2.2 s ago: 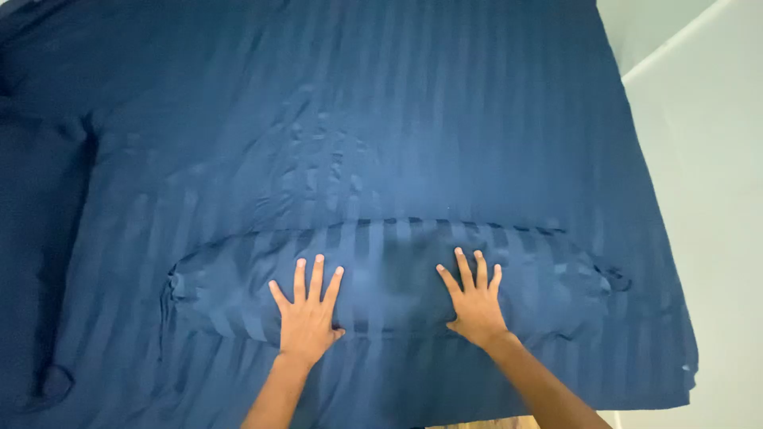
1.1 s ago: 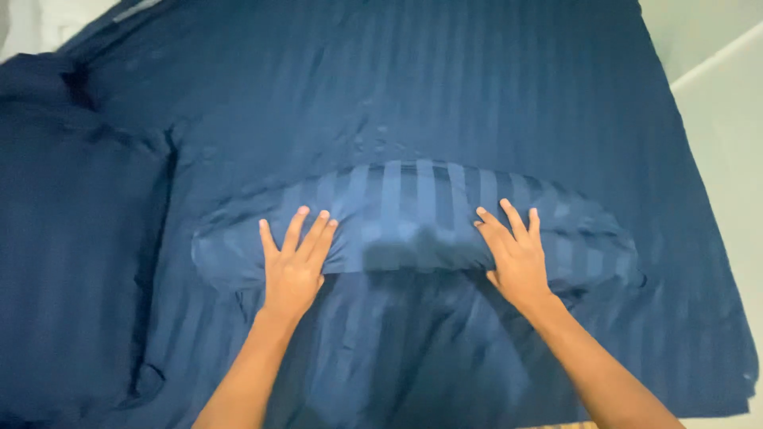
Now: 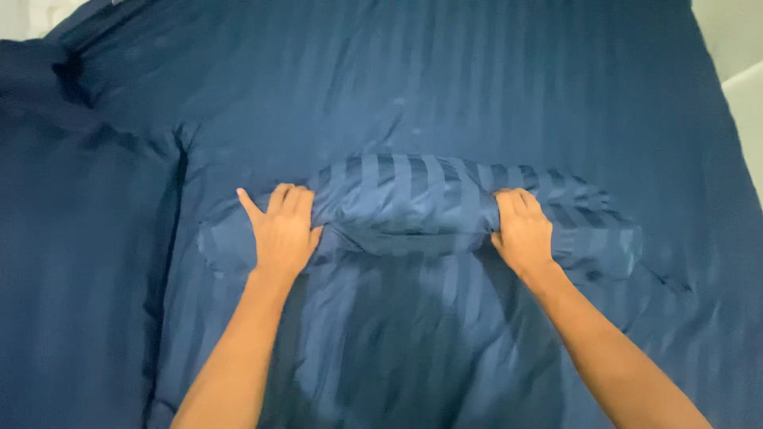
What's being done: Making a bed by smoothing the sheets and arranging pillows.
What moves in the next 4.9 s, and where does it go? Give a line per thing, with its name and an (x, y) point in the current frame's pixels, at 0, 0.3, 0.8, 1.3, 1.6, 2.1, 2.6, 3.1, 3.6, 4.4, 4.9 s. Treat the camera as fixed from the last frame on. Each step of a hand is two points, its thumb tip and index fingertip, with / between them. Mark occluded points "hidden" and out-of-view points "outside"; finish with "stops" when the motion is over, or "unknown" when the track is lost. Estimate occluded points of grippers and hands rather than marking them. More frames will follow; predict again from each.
navy striped bolster: (415, 207) (402, 163) (395, 178) (404, 217) stops
left hand: (319, 229)/(309, 193) (296, 208)/(272, 149) (330, 240)/(291, 188) (407, 341)/(373, 266) outside/(394, 395) outside outside outside outside outside outside
right hand: (498, 231)/(496, 198) (477, 235)/(473, 178) (465, 239)/(490, 190) (491, 342)/(527, 271) outside/(608, 394) outside outside outside outside outside outside

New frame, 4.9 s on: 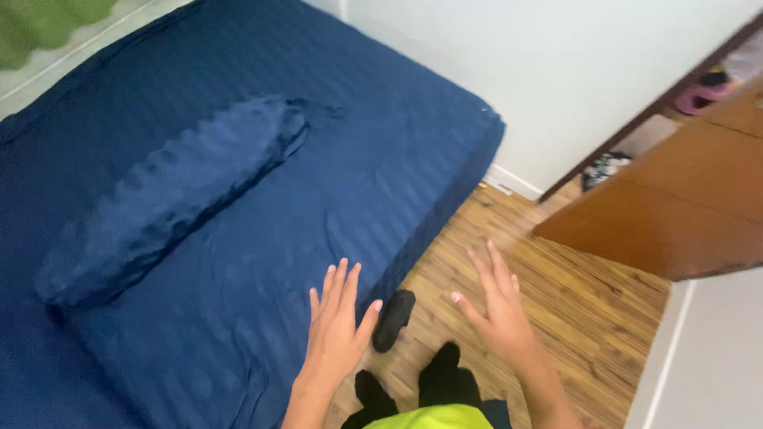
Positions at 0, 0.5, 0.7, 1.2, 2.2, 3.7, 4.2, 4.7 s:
left hand: (376, 304)/(353, 265) (439, 320)/(424, 277) (470, 329)/(459, 284) (543, 365)/(538, 315) (567, 384)/(574, 335) (578, 393)/(592, 346) (581, 400)/(600, 355) (595, 414)/(613, 368)
right hand: (457, 297)/(473, 251) (523, 334)/(549, 296) (561, 355)/(593, 319) (648, 425)/(688, 398) outside outside outside outside

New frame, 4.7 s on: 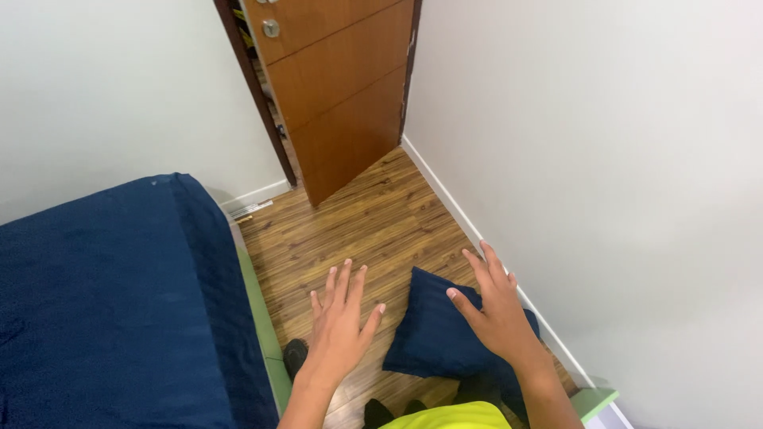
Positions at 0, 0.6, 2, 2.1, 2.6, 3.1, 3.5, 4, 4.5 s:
navy striped pillow: (459, 331) (459, 331) (459, 331) (459, 331) (459, 331) (459, 331) (459, 331) (472, 284) (468, 270)
left hand: (381, 306)/(361, 266) (443, 273)/(424, 236) (478, 230)/(471, 197) (478, 229)/(472, 197) (480, 233)/(473, 200) (471, 252)/(466, 228) (467, 268)/(463, 252) (462, 278)/(458, 273) (458, 261)/(461, 260)
right hand: (451, 292)/(466, 251) (511, 264)/(524, 228) (533, 241)/(555, 213) (533, 240)/(556, 213) (533, 247)/(553, 223) (499, 254)/(518, 236) (478, 279)/(493, 268) (485, 286)/(488, 286) (493, 277)/(492, 270)

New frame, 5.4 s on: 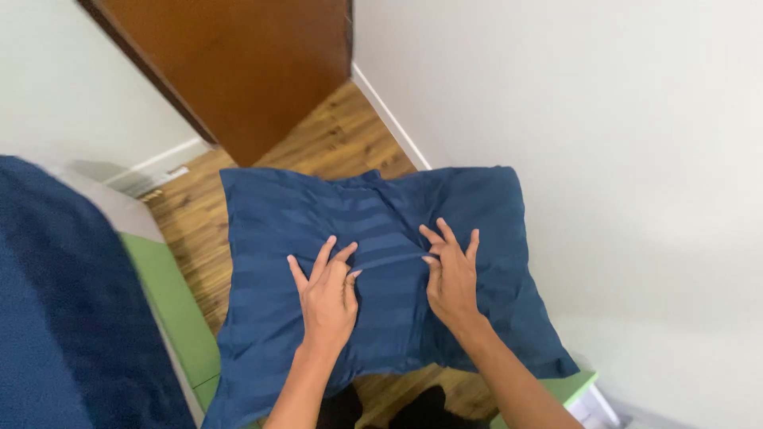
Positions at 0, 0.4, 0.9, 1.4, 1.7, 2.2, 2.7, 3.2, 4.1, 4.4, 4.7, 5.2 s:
navy striped pillow: (381, 274) (310, 297) (178, 347) outside outside outside outside stops
left hand: (349, 271)/(353, 267) (195, 376)/(195, 365) outside outside outside outside outside outside outside outside outside outside
right hand: (432, 253)/(432, 255) (306, 303)/(299, 310) outside outside outside outside outside outside outside outside outside outside

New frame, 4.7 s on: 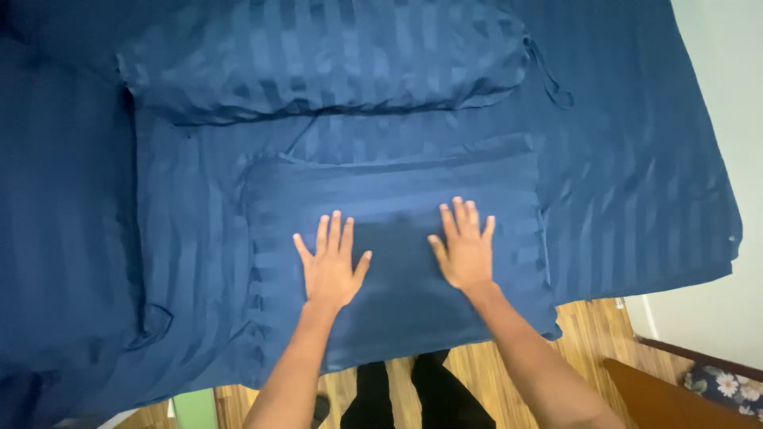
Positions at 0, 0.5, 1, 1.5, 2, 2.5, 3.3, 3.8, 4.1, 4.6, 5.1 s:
navy striped pillow: (396, 260) (396, 260) (396, 260) (396, 260) (396, 260) (396, 260) (396, 260) (396, 260) (396, 260) (394, 276) (391, 261)
left hand: (367, 253)/(347, 218) (380, 248)/(365, 214) (397, 245)/(382, 213) (470, 250)/(459, 212) (427, 248)/(413, 215) (395, 250)/(391, 227) (398, 284)/(377, 244) (396, 285)/(376, 245) (392, 283)/(377, 248) (376, 274)/(372, 277) (370, 274)/(362, 246)
right hand: (432, 239)/(446, 205) (418, 240)/(429, 205) (466, 222)/(486, 193) (487, 229)/(504, 201) (473, 241)/(491, 209) (486, 236)/(488, 223) (469, 272)/(490, 241) (469, 273)/(489, 243) (475, 273)/(485, 259) (485, 266)/(484, 265) (447, 252)/(453, 225)

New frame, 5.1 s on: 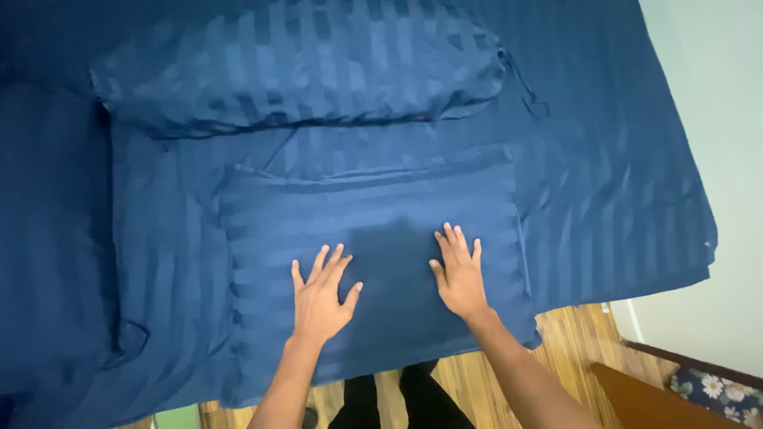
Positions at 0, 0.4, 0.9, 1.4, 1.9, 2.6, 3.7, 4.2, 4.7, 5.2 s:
navy striped pillow: (378, 272) (377, 265) (370, 283) (269, 345) (228, 357) (67, 366) outside outside stops
left hand: (357, 285)/(349, 257) (345, 269)/(344, 271) (318, 289)/(320, 274) (216, 337)/(213, 335) (199, 364)/(203, 368) (107, 355)/(104, 363) (101, 292)/(25, 297) (109, 299)/(38, 297) (165, 333)/(106, 305) (254, 370)/(214, 325)
right hand: (434, 261)/(439, 234) (438, 253)/(435, 248) (439, 255)/(433, 254) (377, 250)/(371, 254) (308, 220)/(303, 230) (133, 178)/(124, 190) (71, 222)/(12, 187) (111, 200)/(73, 149) (205, 275)/(189, 219) (323, 339)/(337, 278)

